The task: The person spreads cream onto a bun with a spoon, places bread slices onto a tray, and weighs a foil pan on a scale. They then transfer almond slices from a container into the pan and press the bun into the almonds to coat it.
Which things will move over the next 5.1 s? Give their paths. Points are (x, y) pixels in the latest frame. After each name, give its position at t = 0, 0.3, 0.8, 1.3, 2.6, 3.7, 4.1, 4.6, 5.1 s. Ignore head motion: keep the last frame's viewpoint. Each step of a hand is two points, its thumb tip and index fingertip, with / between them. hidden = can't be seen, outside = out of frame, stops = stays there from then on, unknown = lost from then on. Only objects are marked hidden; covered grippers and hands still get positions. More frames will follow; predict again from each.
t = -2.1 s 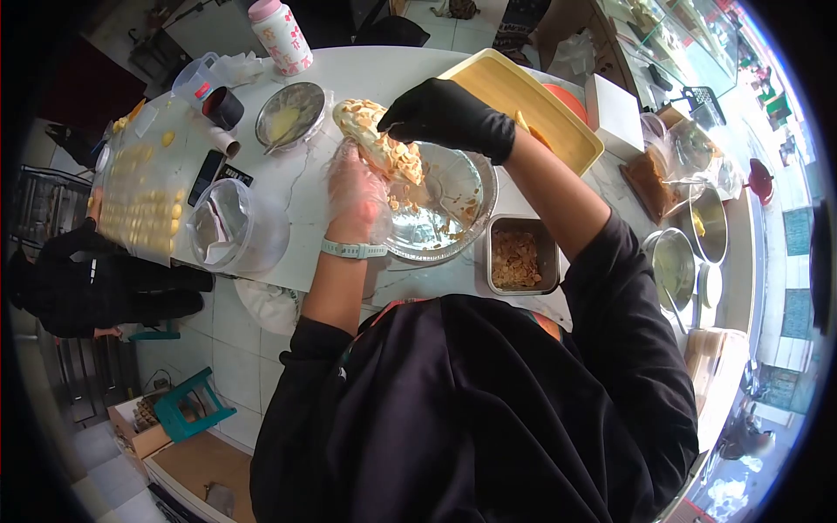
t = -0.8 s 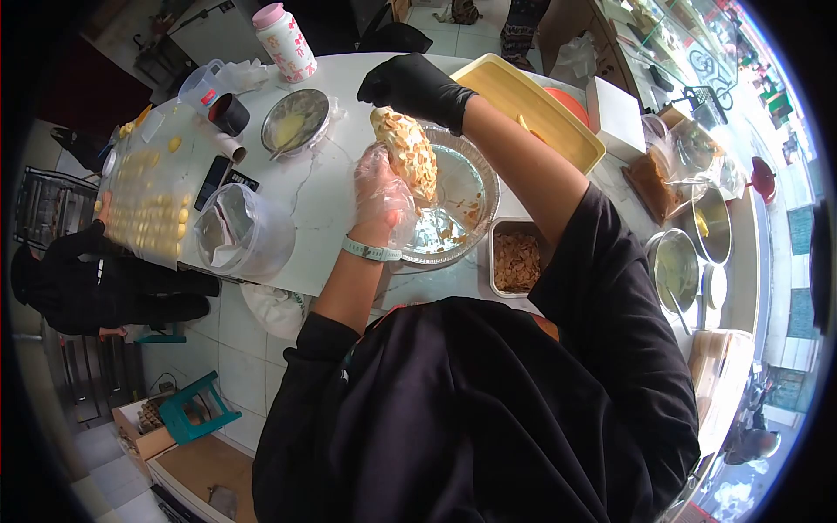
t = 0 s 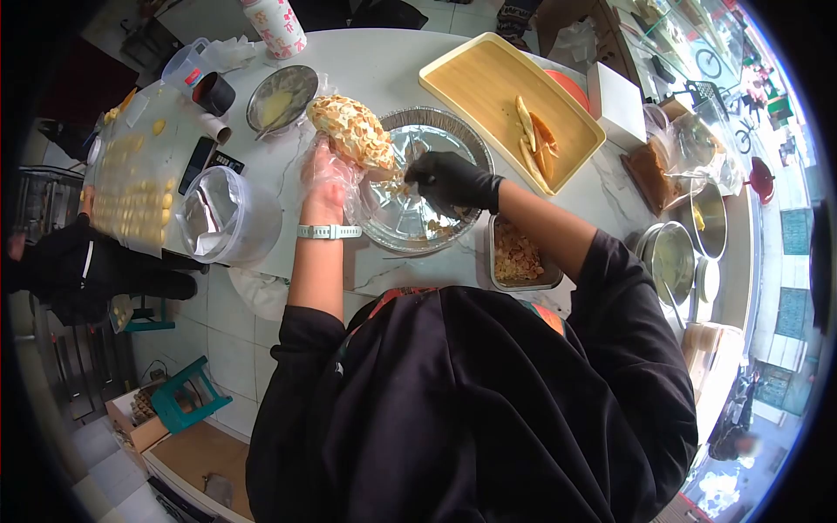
almond-coated bun: (353, 131) (349, 130) (360, 127) (362, 123) (392, 124) (319, 126) (304, 134) stops
round foil pan: (421, 180) (421, 180) (421, 180) (421, 180) (421, 180) (387, 193) (381, 205) (396, 135) (420, 190)
left hand: (324, 131)/(347, 121) (323, 126)/(343, 116) (332, 118)/(355, 110) (336, 119)/(362, 110) (360, 117)/(385, 111) (285, 130)/(311, 115) (266, 135)/(293, 123) unknown
right hand: (422, 190)/(408, 175) (400, 213)/(382, 199) (429, 238)/(415, 234) (433, 155)/(428, 147) (408, 79)/(382, 77) (442, 179)/(432, 185) (437, 223)/(438, 227) (422, 175)/(417, 175) (479, 192)/(490, 183)

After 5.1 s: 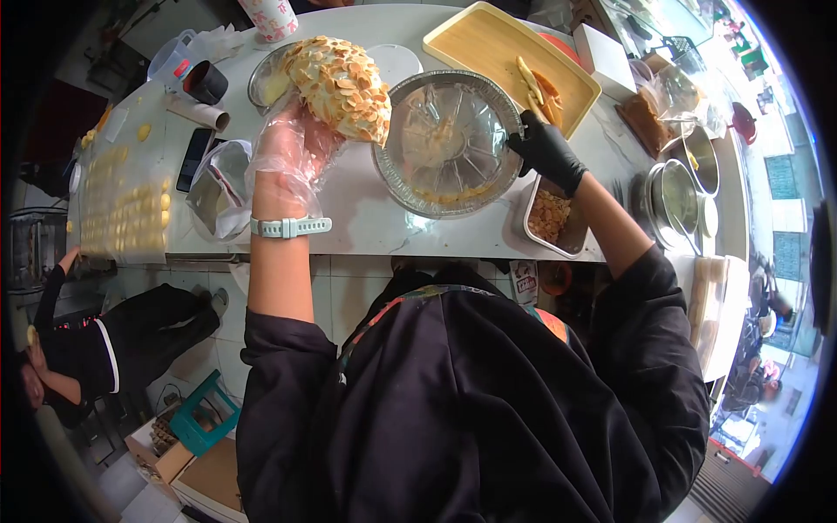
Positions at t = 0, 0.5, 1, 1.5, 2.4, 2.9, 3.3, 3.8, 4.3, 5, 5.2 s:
almond-coated bun: (339, 88) (369, 86) (366, 158) (362, 165) (363, 167) (382, 152) (429, 149) stops
round foil pan: (449, 144) (444, 145) (447, 158) (442, 185) stops
left hand: (300, 90)/(324, 80) (331, 84)/(354, 72) (338, 166)/(355, 148) (337, 175)/(356, 156) (339, 177)/(355, 159) (354, 154)/(365, 143) (403, 143)/(409, 131) (410, 143)/(410, 133) (413, 143)/(419, 133) (408, 147)/(411, 133) (405, 144)/(413, 130)
right hand: (511, 137)/(518, 130) (508, 140)/(514, 133) (482, 198)/(478, 193) (449, 231)/(403, 197) (434, 238)/(431, 236) (466, 163)/(459, 165) (427, 116)/(414, 110) (432, 109)/(420, 103) (421, 90)/(409, 87) (443, 88)/(424, 91) (443, 99)/(420, 102)

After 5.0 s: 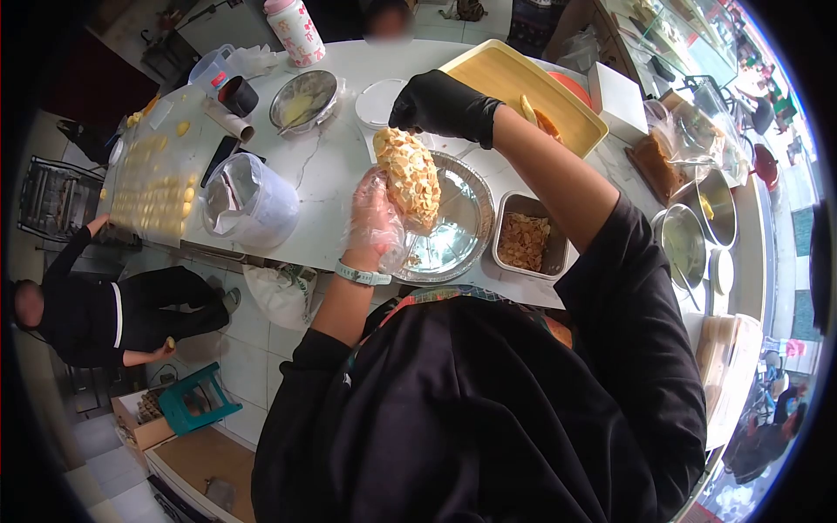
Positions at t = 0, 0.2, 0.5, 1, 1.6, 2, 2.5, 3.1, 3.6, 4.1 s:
almond-coated bun: (408, 177) (409, 179) (406, 181) (405, 181) (391, 194) (359, 193) (358, 186) (343, 119) (350, 132) (346, 131)
round foil pan: (432, 218) (432, 218) (432, 218) (432, 218) (432, 218) (416, 225) (424, 222) stops
left hand: (382, 175)/(389, 163) (380, 173)/(392, 161) (376, 174)/(390, 163) (382, 177)/(393, 164) (362, 197)/(376, 184) (335, 193)/(350, 183) (331, 185)/(349, 173) (309, 127)/(334, 109) (321, 126)/(348, 119) (313, 127)/(340, 121)
right hand: (410, 120)/(393, 123) (407, 131)/(386, 133) (400, 136)/(384, 136) (419, 136)/(406, 134) (450, 163)/(433, 157) (446, 207)/(442, 204) (454, 215)/(440, 216) (330, 228)/(324, 226) (303, 226)/(302, 223) (358, 205)/(357, 200)

